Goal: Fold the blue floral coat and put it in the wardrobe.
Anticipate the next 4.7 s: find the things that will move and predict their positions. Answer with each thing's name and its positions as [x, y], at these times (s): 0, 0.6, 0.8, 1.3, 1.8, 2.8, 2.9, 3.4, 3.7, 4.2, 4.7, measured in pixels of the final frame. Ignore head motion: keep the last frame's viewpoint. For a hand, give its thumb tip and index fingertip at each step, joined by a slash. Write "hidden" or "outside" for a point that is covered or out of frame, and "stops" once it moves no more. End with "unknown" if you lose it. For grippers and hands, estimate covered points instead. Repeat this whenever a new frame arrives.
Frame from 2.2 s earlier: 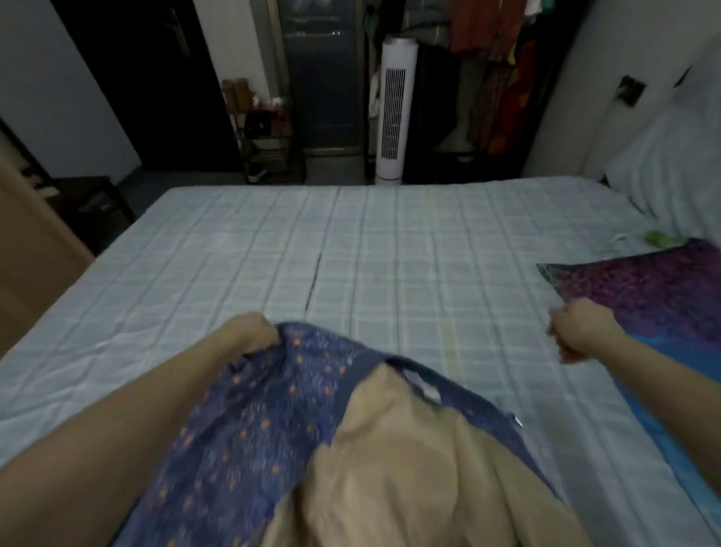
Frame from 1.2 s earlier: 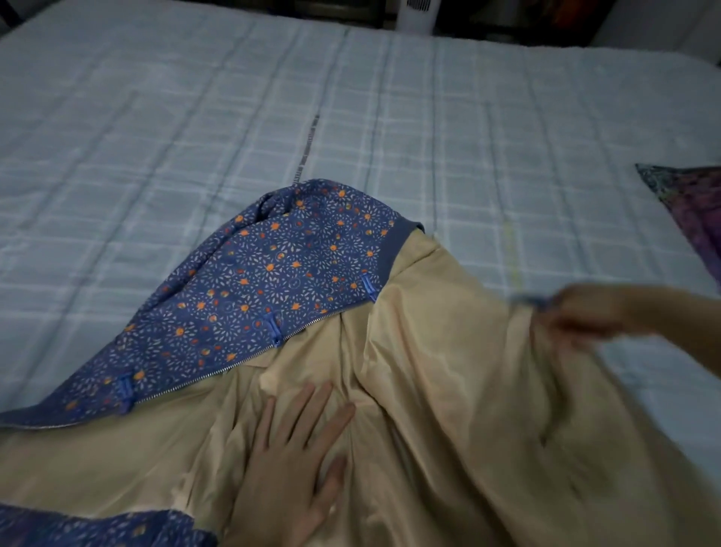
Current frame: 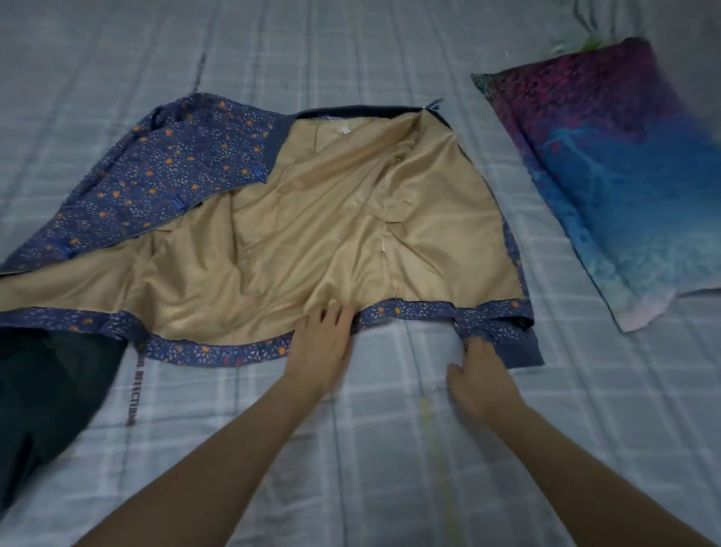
blue floral coat: [304, 231] [344, 274] [346, 278] [325, 296] [280, 315] [261, 338] [256, 343] [261, 347] [275, 340] [291, 304] [266, 334]
left hand: [340, 344]/[348, 313] [424, 433]/[414, 419] [456, 454]/[455, 425] [238, 440]/[241, 441] [78, 361]/[65, 375] [46, 524]/[25, 480] [17, 539]/[38, 516] outside [145, 542]/[166, 454] [270, 468]/[294, 417] [168, 456]/[180, 385]
right hand: [455, 362]/[466, 350] [579, 273]/[562, 290] [593, 287]/[583, 298] [352, 445]/[366, 445] [277, 432]/[288, 431] outside/[301, 528] outside/[295, 542] [220, 333]/[214, 337] [275, 267]/[284, 276] [305, 125]/[326, 145] [236, 296]/[255, 304]

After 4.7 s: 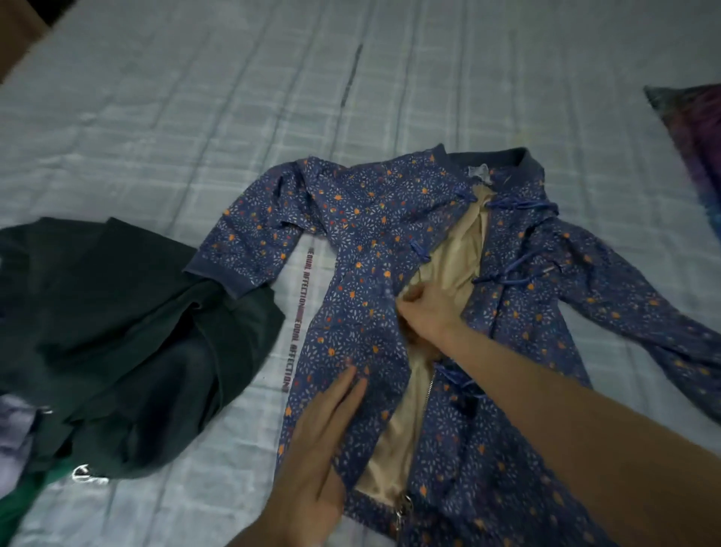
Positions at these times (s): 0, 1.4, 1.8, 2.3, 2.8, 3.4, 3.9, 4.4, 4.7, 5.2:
blue floral coat: [428, 344] [450, 377] [464, 374] [454, 335] [454, 297] [454, 273] [443, 279] [456, 293] [458, 317] [492, 299]
left hand: [351, 442]/[365, 379] outside [411, 385]/[424, 354] [438, 239]/[436, 208] [441, 164]/[428, 155] [433, 125]/[432, 116] [439, 216]/[448, 200] [463, 222]/[461, 196] [541, 259]/[548, 227] [552, 221]/[514, 211]
right hand: [388, 295]/[402, 306] outside/[501, 514] [526, 468]/[546, 396] [510, 239]/[504, 228] [507, 193]/[514, 179] [522, 190]/[515, 189] [469, 206]/[473, 161] [535, 237]/[521, 212] [679, 362]/[694, 337] outside

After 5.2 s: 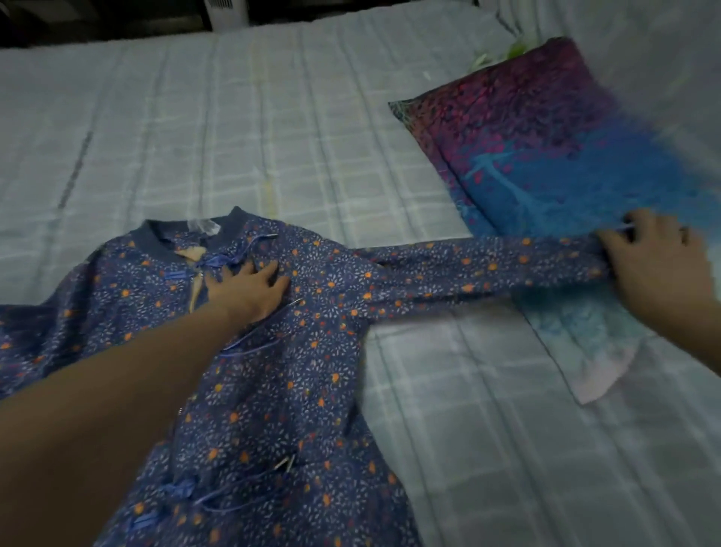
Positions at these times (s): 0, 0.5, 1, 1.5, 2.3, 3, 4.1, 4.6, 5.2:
blue floral coat: [225, 395] [239, 362] [249, 353] [169, 445] [147, 422] [72, 456] [32, 439] [185, 396] [191, 380]
left hand: [291, 274]/[272, 266] [425, 307]/[421, 277] [450, 300]/[439, 274] [309, 162]/[324, 172] outside outside outside [107, 320]/[103, 284] [75, 287]/[92, 274]
right hand: [631, 279]/[623, 241] [628, 271]/[645, 274] [630, 263]/[633, 252] [338, 163]/[313, 150] [157, 351]/[133, 303] [30, 335]/[62, 313] outside [304, 285]/[308, 281] [271, 276]/[281, 273]

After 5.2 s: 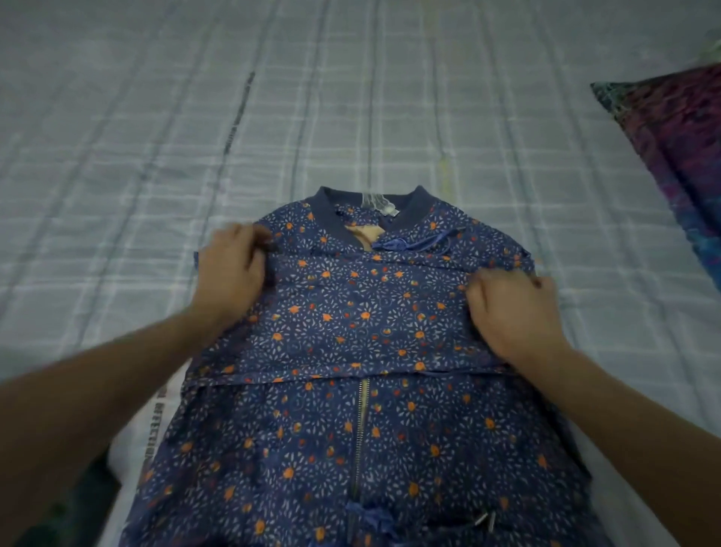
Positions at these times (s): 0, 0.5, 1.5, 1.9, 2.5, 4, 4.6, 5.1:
blue floral coat: [366, 383] [364, 377] [365, 419] [363, 449] outside outside outside outside
left hand: [259, 252]/[270, 238] [279, 241]/[278, 216] [277, 295]/[287, 261] [237, 294]/[254, 264] [145, 480]/[188, 429] [211, 447]/[227, 423] outside [153, 516]/[133, 530]
right hand: [476, 285]/[474, 280] [427, 228]/[448, 206] [469, 304]/[471, 264] [496, 300]/[496, 282] [608, 516]/[592, 466] [538, 489]/[532, 444] outside outside

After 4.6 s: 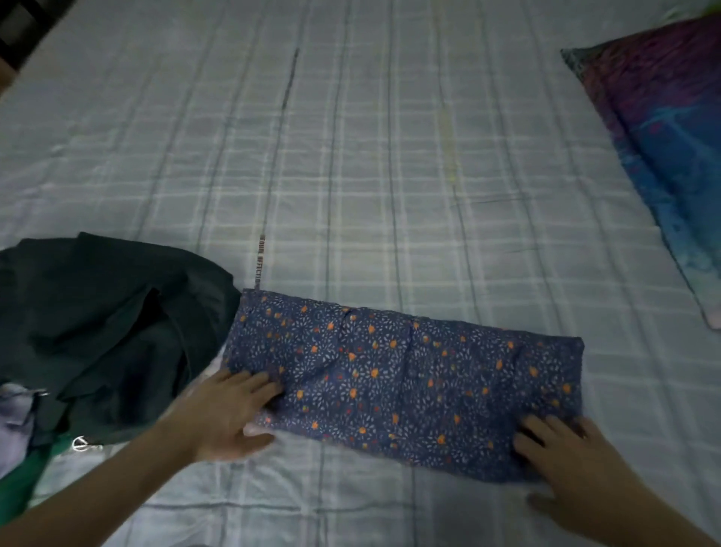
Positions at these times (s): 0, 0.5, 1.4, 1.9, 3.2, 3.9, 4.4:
blue floral coat: [406, 383] [401, 389] [404, 383] [412, 389] [299, 362] [301, 377] [308, 386]
left hand: [262, 434]/[273, 401] [275, 291]/[261, 305] [358, 367]/[364, 333] [401, 392]/[404, 353] [279, 357]/[285, 320] [266, 317]/[286, 288] [280, 356]/[284, 323]
right hand: [528, 505]/[525, 462] [521, 347]/[546, 365] [524, 347]/[537, 341] [530, 380]/[540, 359] [293, 356]/[311, 317] [335, 338]/[328, 302] [357, 346]/[359, 321]

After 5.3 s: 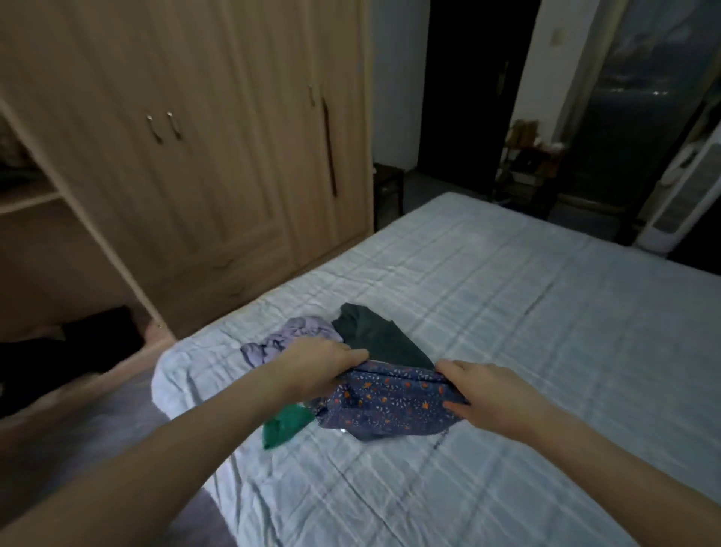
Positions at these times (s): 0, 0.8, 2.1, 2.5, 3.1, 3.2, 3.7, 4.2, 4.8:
blue floral coat: [389, 398] outside outside outside outside outside outside outside outside
left hand: [346, 371]/[362, 357] outside outside outside outside outside outside outside outside
right hand: [439, 397]/[434, 371] outside outside outside outside outside outside outside outside

